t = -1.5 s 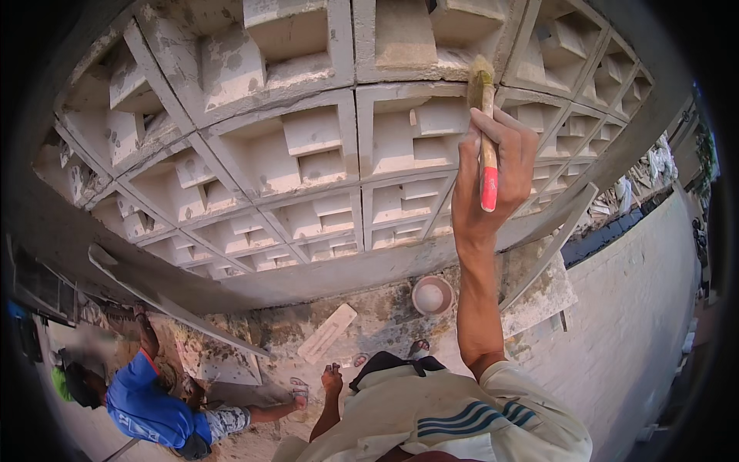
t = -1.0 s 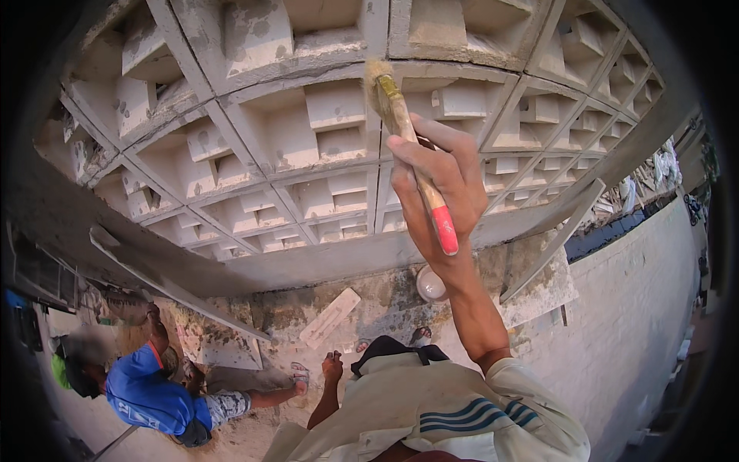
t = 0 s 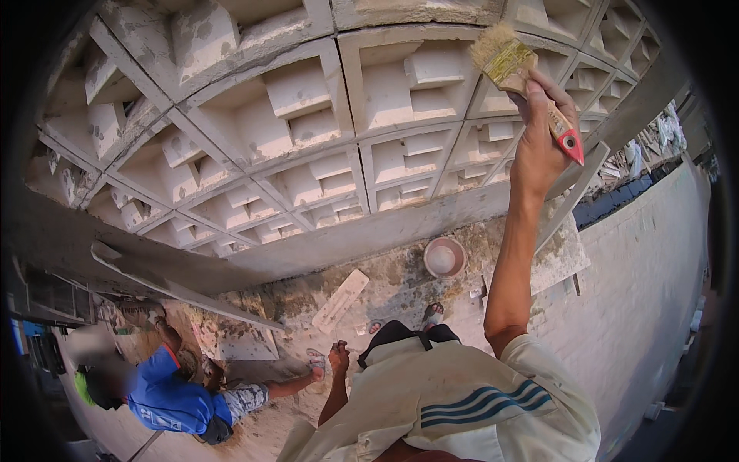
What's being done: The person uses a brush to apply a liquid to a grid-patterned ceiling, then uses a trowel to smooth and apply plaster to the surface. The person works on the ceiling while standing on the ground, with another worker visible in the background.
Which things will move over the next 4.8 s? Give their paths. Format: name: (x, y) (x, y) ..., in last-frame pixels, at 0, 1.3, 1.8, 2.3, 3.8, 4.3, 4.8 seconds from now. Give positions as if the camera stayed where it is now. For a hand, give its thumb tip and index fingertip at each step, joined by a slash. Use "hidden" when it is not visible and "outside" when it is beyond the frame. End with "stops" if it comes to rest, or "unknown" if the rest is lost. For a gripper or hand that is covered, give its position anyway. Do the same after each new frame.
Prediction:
paintbrush with red-tipped wooden handle: (529, 89) (436, 163) (346, 200) (422, 128) (420, 146) (455, 83) (460, 126)
small metal putty knife: (343, 349) (346, 357) (315, 331) (209, 240) (201, 164) (192, 170) (194, 179)
left hand: (341, 341)/(345, 342) (349, 354)/(353, 356) (317, 327)/(322, 326) (214, 216)/(212, 213) (227, 144)/(188, 149) (217, 144)/(178, 149) (213, 146)/(174, 154)
right hand: (526, 79)/(523, 69) (418, 175)/(419, 158) (362, 200)/(354, 186) (404, 125)/(400, 120) (424, 171)/(408, 158) (460, 110)/(450, 98) (467, 151)/(462, 139)

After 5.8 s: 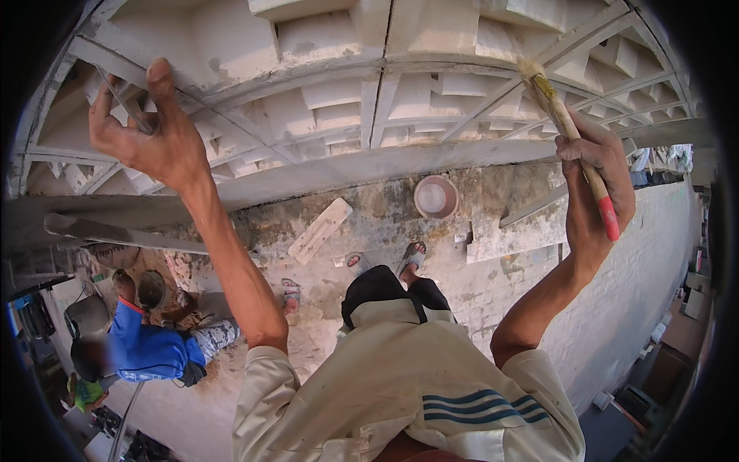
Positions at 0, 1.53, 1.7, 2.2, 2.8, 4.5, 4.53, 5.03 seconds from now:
paintbrush with red-tipped wooden handle: (566, 129) (455, 82) outside outside (447, 242) (471, 169) (468, 162) (468, 134)
small metal putty knife: (129, 106) (156, 90) (152, 90) (163, 96) (345, 309) (336, 294) (335, 293) (309, 305)
left hand: (171, 62)/(115, 84) (187, 60)/(127, 72) (184, 59)/(125, 72) (187, 78)/(133, 86) (357, 306)/(345, 305) (343, 292)/(335, 293) (341, 292)/(333, 294) (315, 306)/(310, 307)
right hand: (562, 146)/(562, 136) (424, 136)/(433, 126) (443, 74)/(457, 63) (421, 58)/(418, 47) (440, 239)/(441, 234) (472, 187)/(476, 173) (466, 175)/(471, 160) (462, 140)/(464, 121)

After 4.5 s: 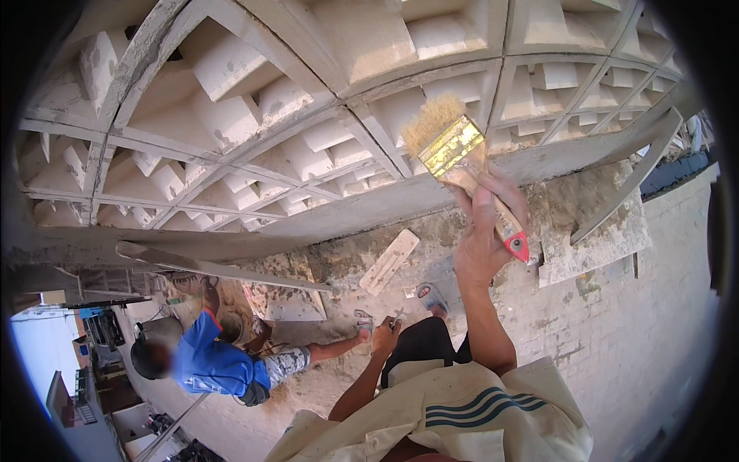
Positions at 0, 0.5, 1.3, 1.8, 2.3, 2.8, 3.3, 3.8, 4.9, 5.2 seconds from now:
paintbrush with red-tipped wooden handle: (468, 176) (448, 145) (386, 157) (406, 190) (432, 203) (438, 183) (447, 174) (484, 166) (505, 165) (493, 165)
small metal putty knife: (394, 322) (369, 333) (368, 321) (368, 330) (375, 331) (382, 328) (383, 328) (379, 325) stops
left hand: (399, 321)/(392, 322) (375, 334)/(371, 335) (373, 322)/(370, 324) (374, 331)/(370, 333) (381, 331)/(379, 336) (388, 327)/(386, 333) (388, 326)/(386, 332) (386, 325)/(384, 328) stops
right hand: (467, 190)/(473, 173) (441, 153)/(443, 133) (389, 182)/(371, 167) (408, 205)/(394, 192) (433, 218)/(418, 204) (443, 202)/(430, 192) (451, 199)/(444, 191) (486, 182)/(482, 177) (489, 178)/(487, 177) (486, 175)/(481, 173)

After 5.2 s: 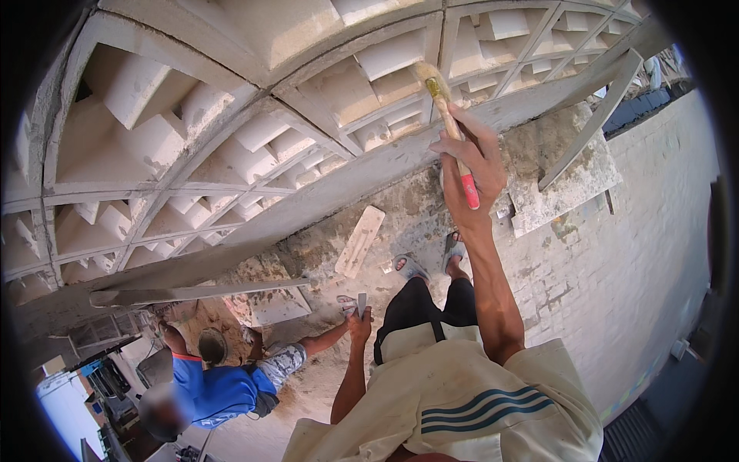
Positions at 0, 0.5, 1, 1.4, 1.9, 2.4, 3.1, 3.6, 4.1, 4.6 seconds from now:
paintbrush with red-tipped wooden handle: (449, 127) (477, 90) (427, 140) (417, 148) (409, 151) (462, 180) (459, 195) (396, 157) (397, 156) (411, 176)
small metal putty knife: (361, 306) (355, 311) (349, 315) (349, 319) (403, 314) (407, 303) (411, 294) stops
left hand: (370, 307)/(366, 311) (362, 313)/(359, 316) (356, 316)/(354, 318) (357, 320)/(353, 321) (408, 315)/(400, 308) (415, 305)/(403, 298) (419, 296)/(407, 288) stops
right hand: (444, 139)/(438, 138) (428, 102)/(422, 105) (400, 148)/(392, 150) (416, 163)/(406, 160) (410, 176)/(406, 174) (463, 183)/(461, 180) (459, 209)/(455, 205) (395, 177)/(397, 177) (397, 180)/(398, 175) (410, 189)/(413, 188)

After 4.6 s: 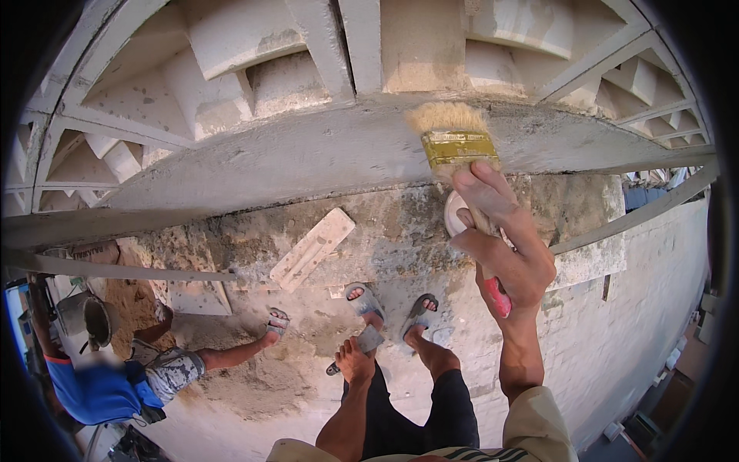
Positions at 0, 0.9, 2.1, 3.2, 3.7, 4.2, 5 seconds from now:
paintbrush with red-tipped wooden handle: (473, 196) (550, 194) (483, 222) (505, 237) (509, 147) (406, 195) (352, 213)
small metal putty knife: (360, 346) (359, 347) (357, 351) (360, 346) (358, 347) (348, 348) (330, 367)
right hand: (457, 226)/(468, 228) (532, 199)/(540, 205) (474, 226)/(474, 216) (481, 259)/(487, 256) (492, 191)/(499, 188) (430, 216)/(420, 202) (368, 226)/(357, 213)

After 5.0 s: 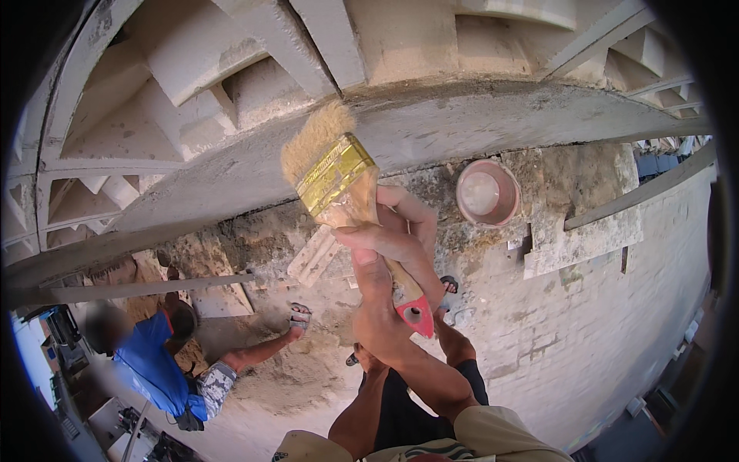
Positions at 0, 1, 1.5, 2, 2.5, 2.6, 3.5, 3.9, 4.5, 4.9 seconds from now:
paintbrush with red-tipped wooden handle: (356, 219) (460, 193) (453, 150) (513, 99) (536, 158) (480, 82) (479, 193) (510, 150) (585, 171) (500, 135)
small metal putty knife: (354, 358) (379, 339) (381, 340) (372, 358) (368, 368) (372, 366) (381, 347) (387, 346) (365, 356) (350, 356)
left hand: (386, 340)/(374, 330) (387, 342)/(375, 333) (388, 343)/(376, 334) (376, 360)/(369, 352) (371, 366)/(366, 362) (375, 365)/(371, 363) (385, 350)/(384, 349) (376, 343)/(392, 343) (355, 350)/(369, 351) (347, 349)/(355, 351)
right hand: (374, 231)/(361, 218) (459, 210)/(444, 182) (463, 185)/(441, 154) (499, 145)/(478, 99) (500, 179)/(486, 137) (460, 171)/(442, 133) (484, 223)/(484, 217) (484, 191)/(483, 180) (560, 186)/(548, 158) (474, 189)/(463, 165)

